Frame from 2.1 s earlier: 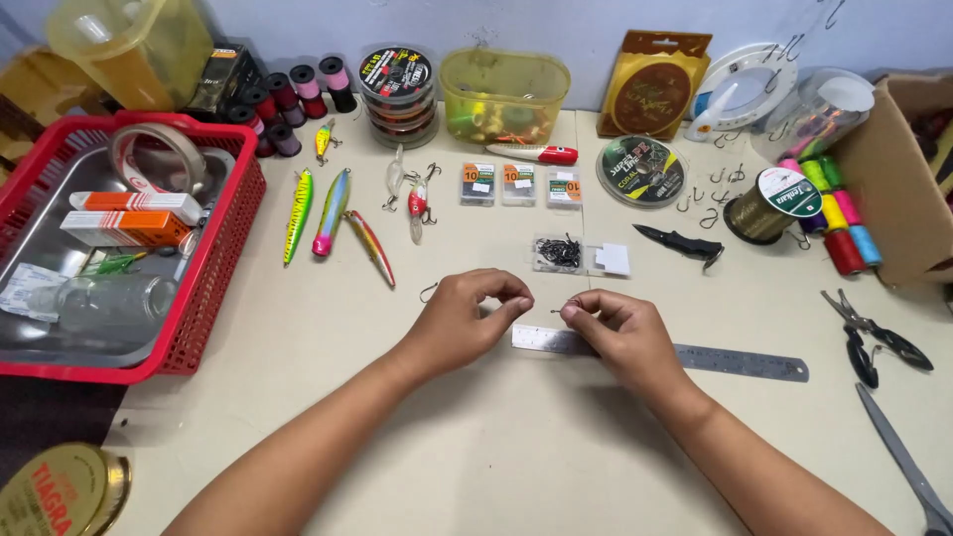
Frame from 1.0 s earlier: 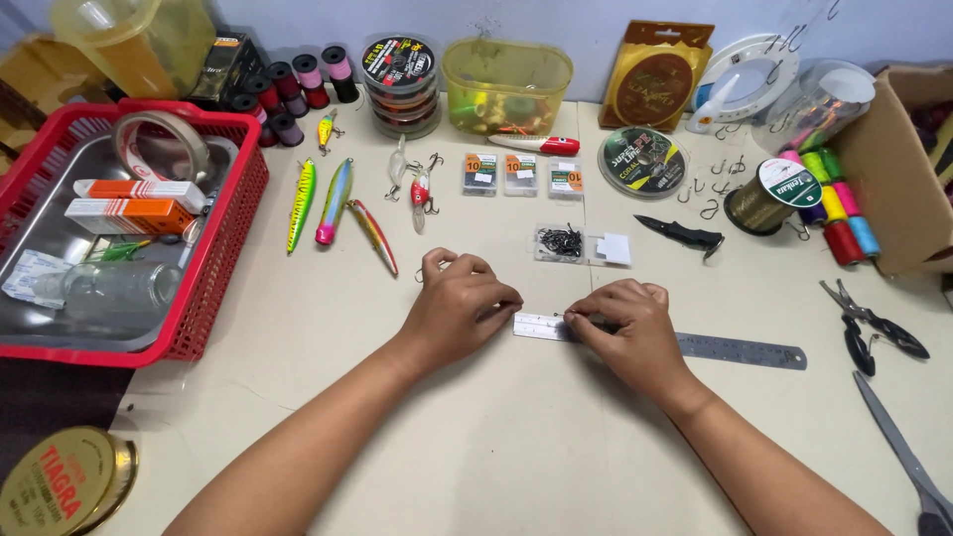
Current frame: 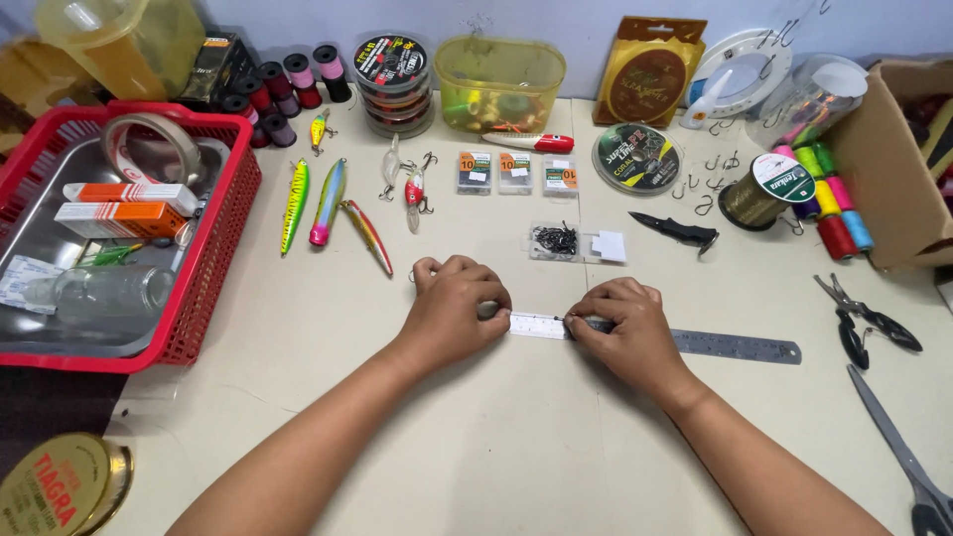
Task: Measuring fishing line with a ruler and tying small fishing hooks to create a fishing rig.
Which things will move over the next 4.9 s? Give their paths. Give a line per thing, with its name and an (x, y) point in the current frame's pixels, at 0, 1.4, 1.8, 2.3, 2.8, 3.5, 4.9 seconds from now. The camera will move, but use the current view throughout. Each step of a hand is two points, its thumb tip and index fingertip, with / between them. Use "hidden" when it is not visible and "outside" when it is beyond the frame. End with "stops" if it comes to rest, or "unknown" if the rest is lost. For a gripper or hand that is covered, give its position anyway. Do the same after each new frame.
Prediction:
fishing line rig with small hooks: (538, 316) (538, 315) (539, 315) (571, 261) (664, 208) (631, 248) (655, 236)
left hand: (503, 313)/(504, 314) (503, 312)/(502, 315) (505, 312)/(505, 314) (535, 254)/(535, 250) (612, 197)/(612, 209) (601, 220)/(609, 226) (641, 224)/(646, 234)
right hand: (570, 319)/(569, 314) (570, 320)/(569, 316) (570, 320)/(569, 316) (617, 268)/(612, 260) (730, 223)/(736, 227) (724, 227)/(712, 207) (667, 248)/(673, 240)

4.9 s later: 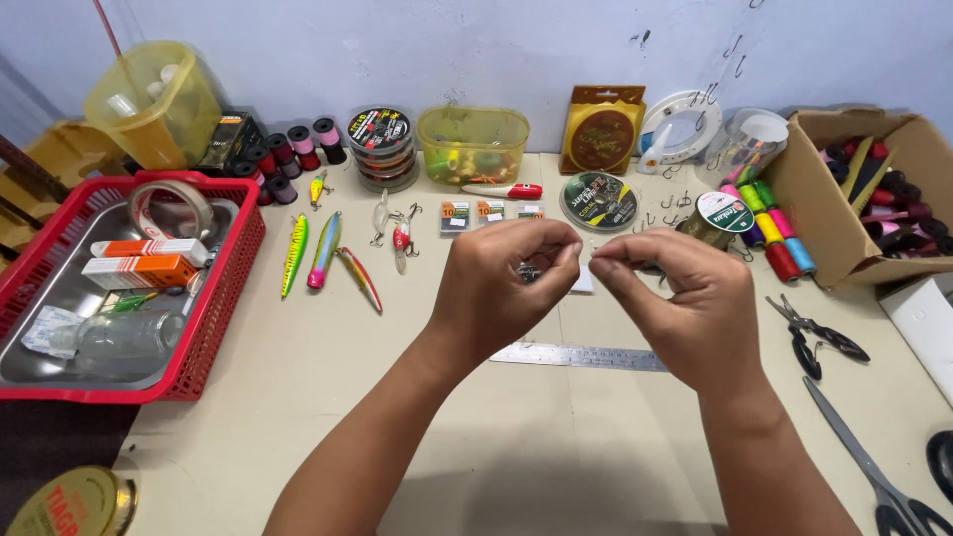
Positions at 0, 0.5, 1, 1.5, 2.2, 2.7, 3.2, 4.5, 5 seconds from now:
left hand: (571, 247)/(576, 255) (585, 257)/(591, 269) (592, 273)/(602, 269) (586, 261)/(591, 268) (566, 229)/(572, 238) (578, 244)/(583, 251) (585, 251)/(587, 253) (578, 250)/(579, 257) (585, 255)/(583, 262)
right hand: (594, 266)/(599, 259) (602, 269)/(606, 266) (606, 270)/(611, 265) (597, 274)/(604, 265) (590, 254)/(578, 253) (628, 249)/(629, 225) (610, 257)/(614, 231) (643, 258)/(643, 248) (613, 269)/(620, 241)

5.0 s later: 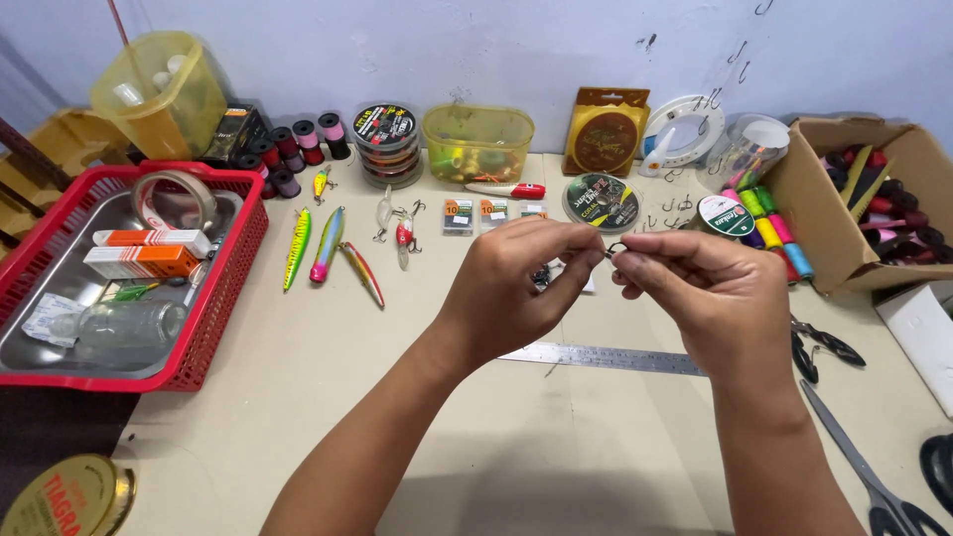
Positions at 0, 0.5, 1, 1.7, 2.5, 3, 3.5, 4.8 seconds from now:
fishing line rig with small hooks: (609, 252) (598, 263) (590, 277) (613, 249) (610, 256) (606, 257) (603, 256) (586, 270)
left hand: (596, 253)/(594, 259) (588, 268)/(601, 272) (582, 275)/(583, 281) (595, 257)/(594, 266) (588, 260)/(589, 265) (591, 263)/(592, 263) (590, 261)/(590, 266) (586, 264)/(586, 277)
right hand: (622, 267)/(629, 240) (616, 274)/(604, 259) (601, 286)/(601, 280) (625, 253)/(635, 234) (622, 269)/(621, 251) (624, 274)/(615, 256) (617, 272)/(610, 245) (595, 280)/(591, 269)

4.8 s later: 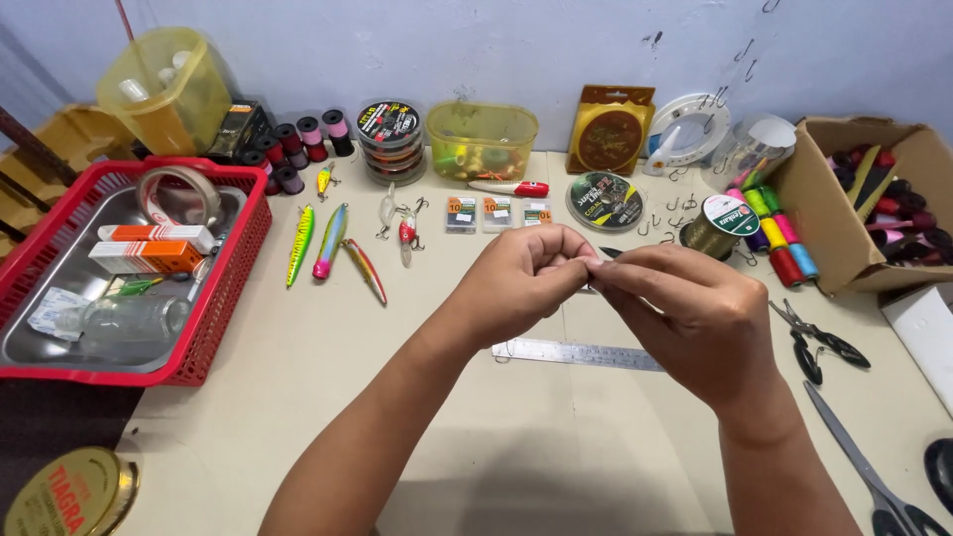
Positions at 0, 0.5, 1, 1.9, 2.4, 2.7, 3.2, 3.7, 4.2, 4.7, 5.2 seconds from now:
fishing line rig with small hooks: (591, 270) (608, 267) (609, 266) (615, 250) (626, 246) (621, 246) (631, 241) (625, 247) (624, 250) (612, 254) (605, 295)
left hand: (590, 264)/(591, 277) (597, 269)/(599, 281) (601, 269)/(601, 284) (577, 258)/(585, 252) (599, 251)/(606, 242) (591, 250)/(597, 246) (595, 253)/(599, 244) (588, 260)/(589, 263) (601, 255)/(601, 255) (593, 248)/(598, 240) (596, 269)/(601, 268)
right hand: (600, 280)/(597, 269) (639, 260)/(639, 260) (618, 263)/(618, 262) (672, 238)/(668, 238) (669, 235)/(663, 238) (679, 235)/(672, 238) (694, 224)/(690, 233) (695, 229)/(690, 225) (683, 231)/(685, 208) (624, 267)/(630, 240) (616, 283)/(610, 292)

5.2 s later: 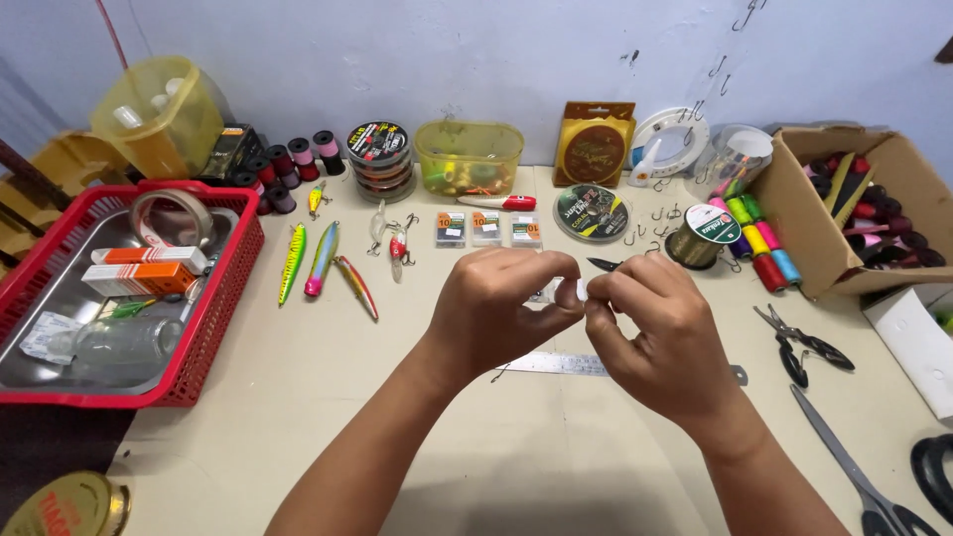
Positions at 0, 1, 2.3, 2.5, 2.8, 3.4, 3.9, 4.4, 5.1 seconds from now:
fishing line rig with small hooks: (582, 304) (560, 312) (565, 321) (559, 312) (552, 318) (564, 349) (551, 385) (548, 352) (570, 303)
left hand: (573, 279)/(576, 278) (544, 310)/(548, 318) (546, 329)/(553, 343) (545, 318)/(552, 321) (541, 316)/(540, 313) (539, 375)/(560, 354) (540, 398)/(543, 388) (532, 362)/(534, 358) (563, 316)/(566, 307)
right hand: (592, 293)/(587, 301) (570, 312)/(569, 300) (575, 315)/(564, 321) (562, 308)/(567, 312) (816, 307)/(758, 339) (573, 355)/(544, 354) (556, 389)/(534, 383) (565, 351)/(554, 342) (572, 295)/(564, 297)

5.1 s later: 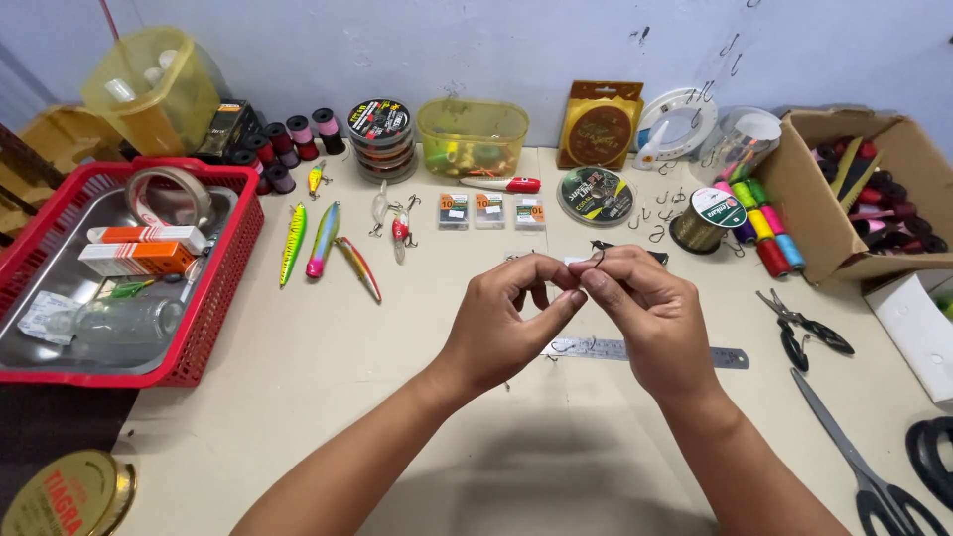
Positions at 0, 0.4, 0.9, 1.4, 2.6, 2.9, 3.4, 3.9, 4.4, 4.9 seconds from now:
fishing line rig with small hooks: (581, 283) (584, 287) (573, 290) (569, 286) (524, 342) (523, 344) (525, 345) (524, 343) (522, 344) (511, 335)
left hand: (574, 295)/(577, 286) (577, 302)/(579, 304) (562, 301)/(561, 300) (559, 300)/(562, 299) (503, 330)/(508, 326) (508, 334)/(508, 330) (505, 344)/(506, 346) (504, 341)/(506, 339) stops
right hand: (583, 274)/(575, 276) (592, 275)/(580, 285) (597, 275)/(576, 279) (594, 274)/(575, 277) (546, 333)/(545, 333) (542, 340)/(545, 339) (542, 338)/(544, 343) (543, 335)/(545, 338) (555, 327)/(563, 321) (513, 329)/(515, 329)

